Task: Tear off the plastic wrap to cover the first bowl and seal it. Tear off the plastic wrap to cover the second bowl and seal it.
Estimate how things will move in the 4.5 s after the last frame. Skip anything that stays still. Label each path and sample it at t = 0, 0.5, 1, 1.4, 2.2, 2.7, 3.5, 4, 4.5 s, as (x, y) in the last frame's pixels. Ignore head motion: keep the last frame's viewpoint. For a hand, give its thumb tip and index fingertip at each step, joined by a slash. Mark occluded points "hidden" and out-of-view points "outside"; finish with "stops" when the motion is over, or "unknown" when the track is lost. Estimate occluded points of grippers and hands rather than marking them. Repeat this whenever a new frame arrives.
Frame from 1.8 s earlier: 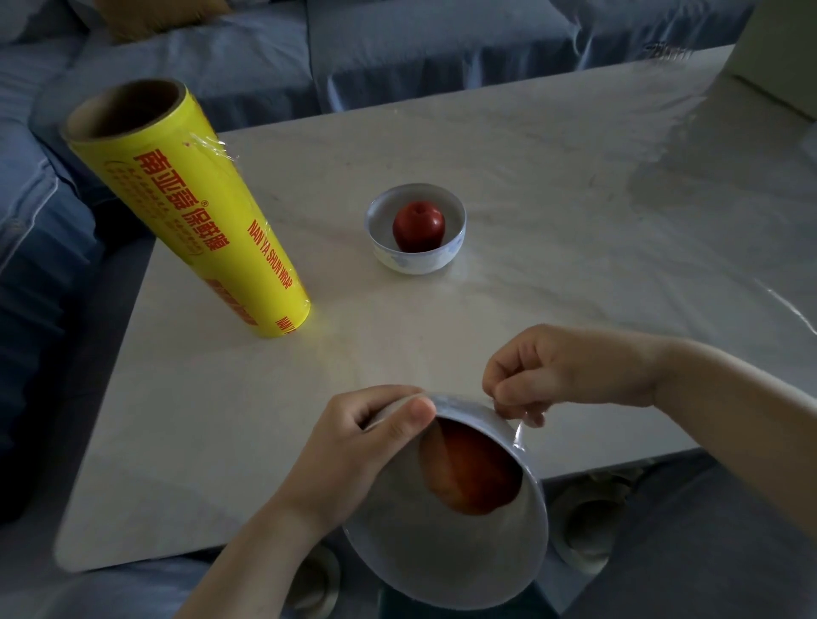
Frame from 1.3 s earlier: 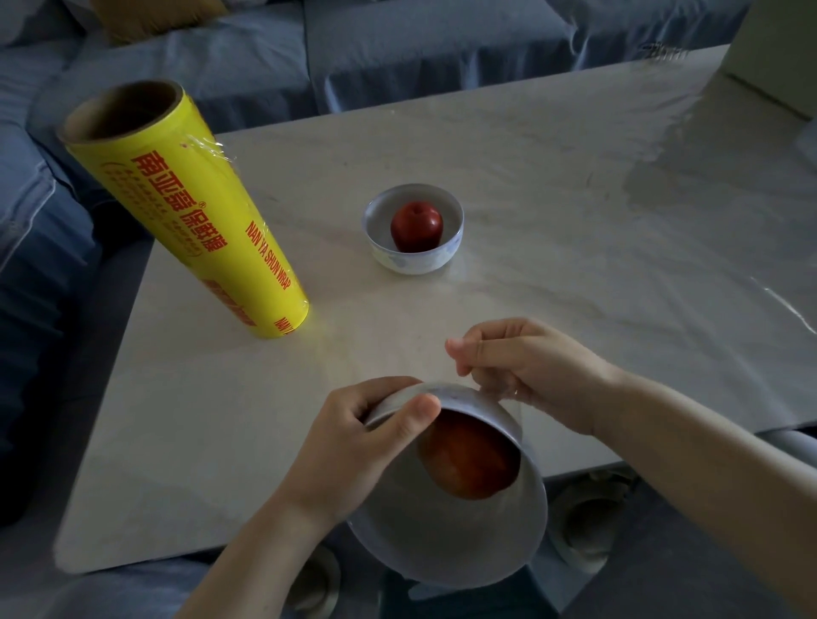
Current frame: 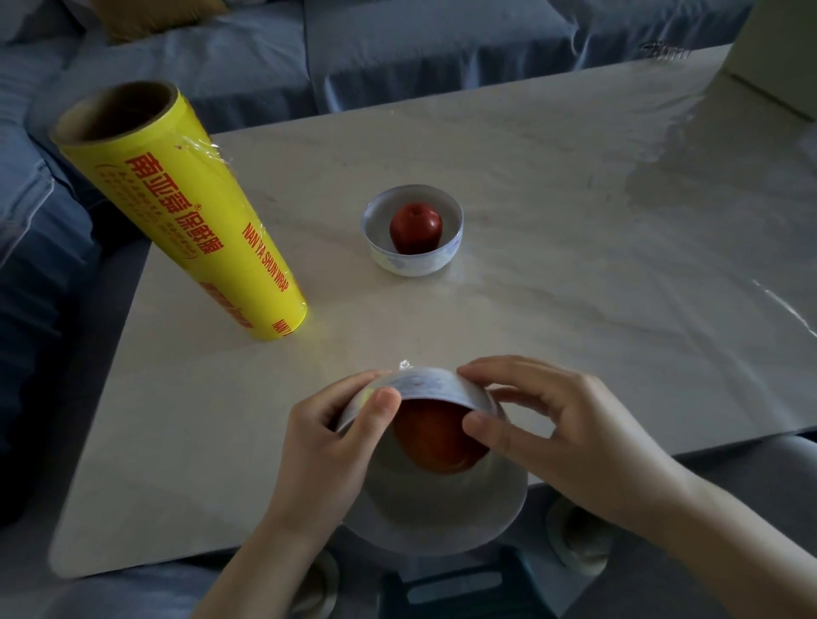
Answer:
white bowl with yellow-red peach: (431, 462) (425, 463) (425, 456) (423, 411) (576, 227) (577, 224) (575, 226) (574, 219) (574, 217)
left hand: (390, 395)/(404, 383) (382, 373)/(408, 386) (401, 370)/(408, 388) (369, 313)/(398, 341) (384, 329)/(394, 339) (402, 250)/(400, 253) (532, 273)/(499, 204) (539, 261)/(525, 212) (505, 245)/(512, 225)
right hand: (462, 421)/(446, 373) (400, 386)/(383, 353) (407, 382)/(395, 386) (480, 356)/(448, 346) (613, 230)/(594, 244) (574, 250)/(623, 215) (539, 270)/(634, 218) (571, 283)/(629, 222) (582, 284)/(628, 232)

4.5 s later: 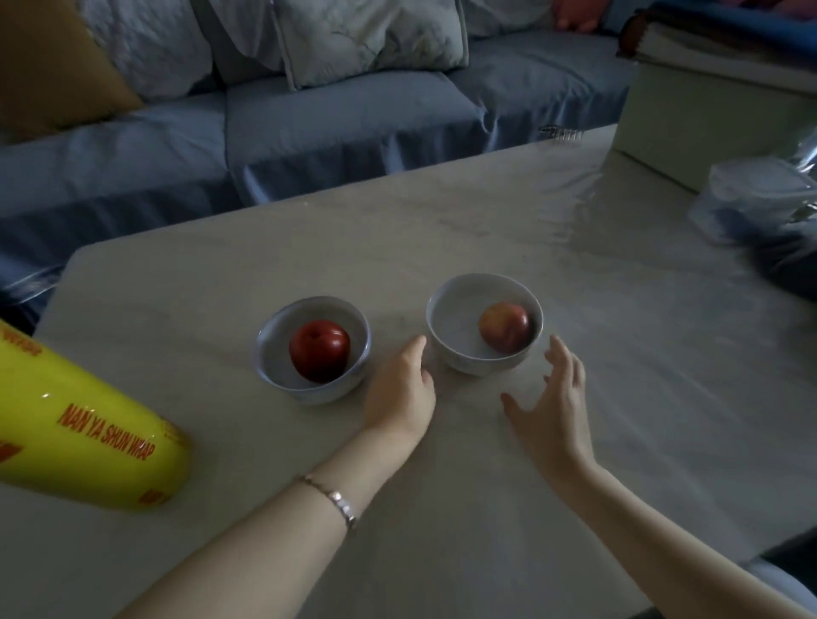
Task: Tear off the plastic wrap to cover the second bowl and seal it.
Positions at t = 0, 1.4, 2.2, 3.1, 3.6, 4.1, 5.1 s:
white bowl with red fruit: (313, 350) (332, 489) hidden outside stops
yellow plastic wrap roll: (70, 421) outside outside outside outside outside (268, 545)
clear plastic wrap sheet: hidden hidden hidden (313, 501) (314, 498) (300, 545) (372, 463)
left hand: (417, 363)/(424, 336) (95, 419)/outside outside/(217, 482) outside/(94, 477) outside/(114, 434) (239, 580)/(148, 397) (300, 556)/(274, 413)
right hand: (504, 398)/(542, 337) (382, 498)/(398, 469) (216, 566)/(264, 465) (387, 466)/(376, 510) (278, 597)/(282, 583) outside outside/(320, 530)

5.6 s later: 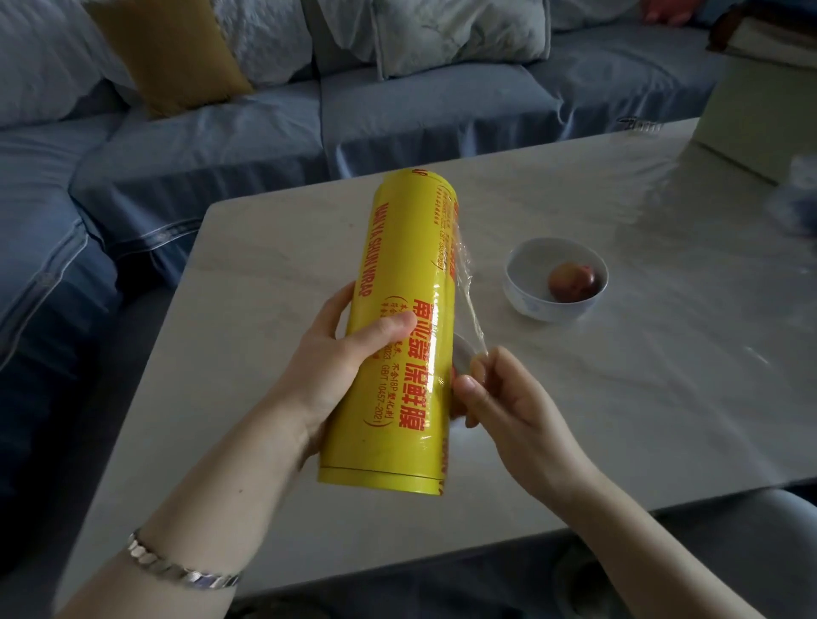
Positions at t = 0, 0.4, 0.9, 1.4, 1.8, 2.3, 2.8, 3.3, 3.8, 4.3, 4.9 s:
yellow plastic wrap roll: (401, 329) (388, 317) (465, 273) (498, 343) (498, 413) (406, 407) (370, 374) (376, 380) (374, 380) (358, 382) (328, 385)
clear plastic wrap sheet: (468, 313) (462, 330) (499, 335) (510, 342) (518, 347) (527, 352) (465, 376) (450, 396) (448, 396) (442, 391) (425, 395)
left hand: (413, 325)/(387, 286) (429, 329)/(356, 253) (486, 361)/(423, 207) (531, 345)/(455, 264) (538, 360)/(497, 294) (473, 352)/(392, 277) (430, 330)/(359, 241) (432, 339)/(363, 256) (400, 317)/(359, 265) (397, 334)/(348, 317) (346, 346)/(313, 308)
right hand: (461, 388)/(469, 398) (464, 382)/(473, 404) (505, 376)/(500, 379) (546, 324)/(539, 338) (550, 339)/(519, 355) (593, 335)/(590, 381) (522, 333)/(514, 356) (498, 354)/(488, 372) (495, 368)/(484, 380) (479, 367)/(476, 394) (480, 367)/(479, 394)

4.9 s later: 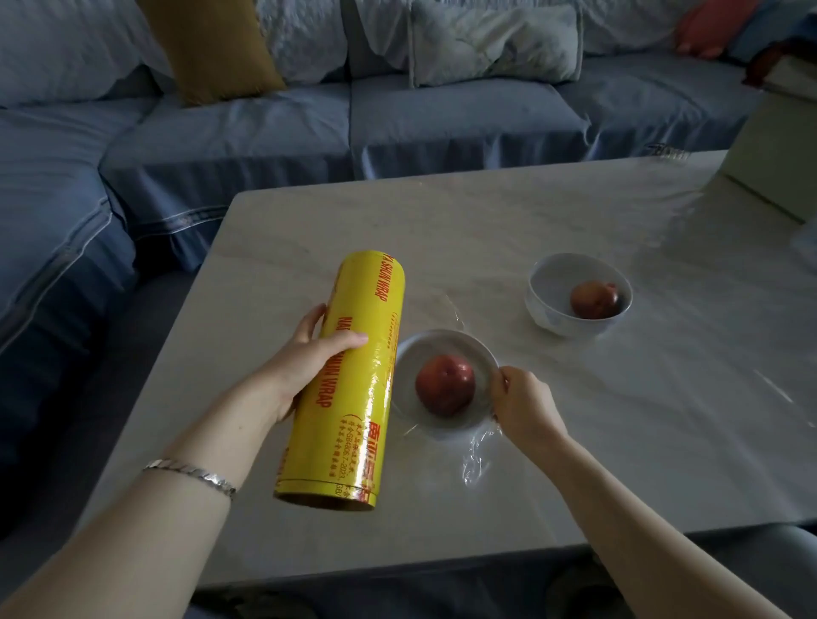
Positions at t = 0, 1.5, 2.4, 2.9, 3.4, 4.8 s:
yellow plastic wrap roll: (350, 379) (343, 433) (344, 442) (340, 443) (338, 443) (329, 443)
clear plastic wrap sheet: (444, 398) (464, 416) (458, 422) (467, 418) (460, 417) (477, 401)
left hand: (374, 341)/(339, 301) (378, 383)/(320, 338) (373, 371)/(326, 333) (376, 373)/(329, 322) (367, 374)/(325, 322) (354, 362)/(318, 324)
right hand: (499, 376)/(498, 402) (417, 409)/(422, 349) (369, 356)/(381, 352) (378, 352)/(378, 352) (393, 327)/(393, 326) (365, 366)/(385, 380)

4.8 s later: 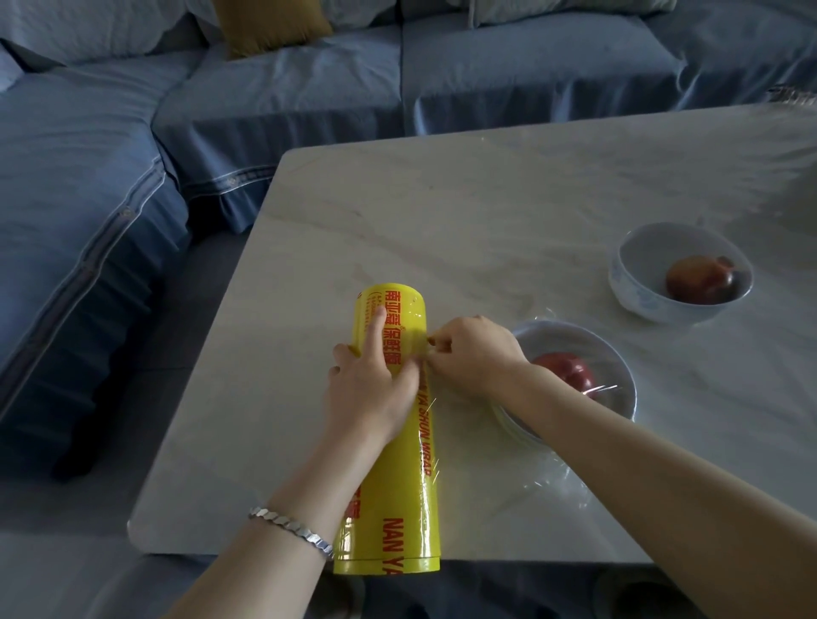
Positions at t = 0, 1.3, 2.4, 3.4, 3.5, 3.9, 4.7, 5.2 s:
yellow plastic wrap roll: (389, 426) (384, 426) (384, 414) (389, 382) stops
left hand: (417, 342)/(377, 297) (407, 343)/(373, 300) (419, 379)/(349, 326) (420, 349)/(358, 306) stops
right hand: (427, 345)/(449, 362) (429, 387)/(445, 401) (415, 464)/(438, 456) (442, 388)/(428, 378) (450, 393)/(422, 397) (461, 433)/(441, 450) (437, 443)/(466, 454) (466, 461)/(467, 485)

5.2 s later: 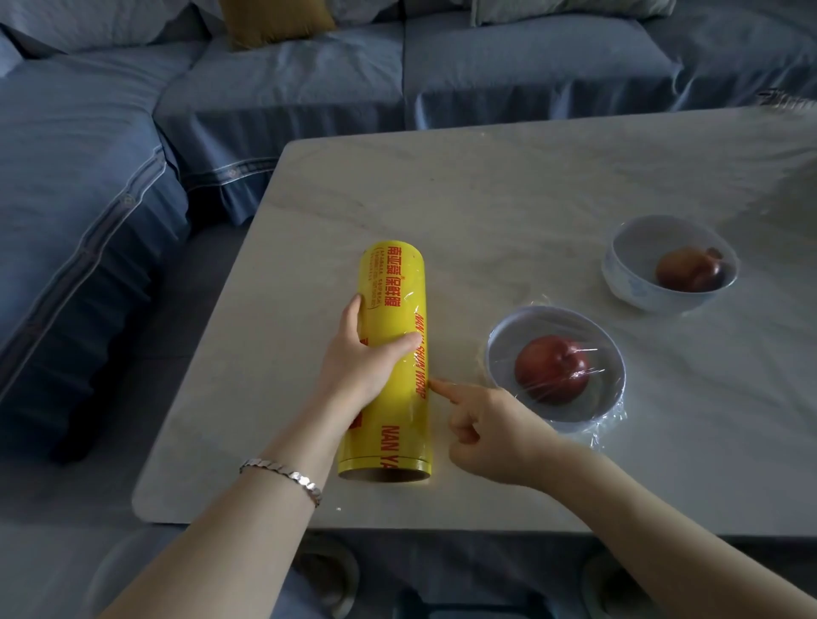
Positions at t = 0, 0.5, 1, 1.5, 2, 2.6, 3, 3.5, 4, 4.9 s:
white bowl with red fruit: (554, 369) (554, 369) (554, 369) (554, 369) (554, 369) (556, 371) (530, 389) stops
yellow plastic wrap roll: (388, 360) (378, 361) (339, 346) (381, 370) (354, 210) (354, 220) (350, 213) stops
clear plastic wrap sheet: (551, 376) (555, 365) (551, 378) (551, 378) (551, 378) (557, 381) (532, 395) (526, 395) (529, 391) (531, 383)
left hand: (419, 330)/(361, 291) (404, 330)/(375, 336) (338, 264)/(373, 302) (421, 351)/(393, 298) (394, 231)/(305, 196) (394, 270)/(303, 230) (467, 329)/(460, 357) (449, 340)/(451, 361) (447, 317)/(451, 350) (452, 334)/(441, 360)
right hand: (462, 435)/(463, 455) (468, 425)/(475, 447) (310, 417)/(386, 290) (422, 208)/(404, 247) (596, 325)/(599, 298) (603, 341)/(584, 336) (576, 403)/(583, 390) (491, 320)/(491, 329) (460, 312)/(484, 335) (502, 295)/(523, 306)

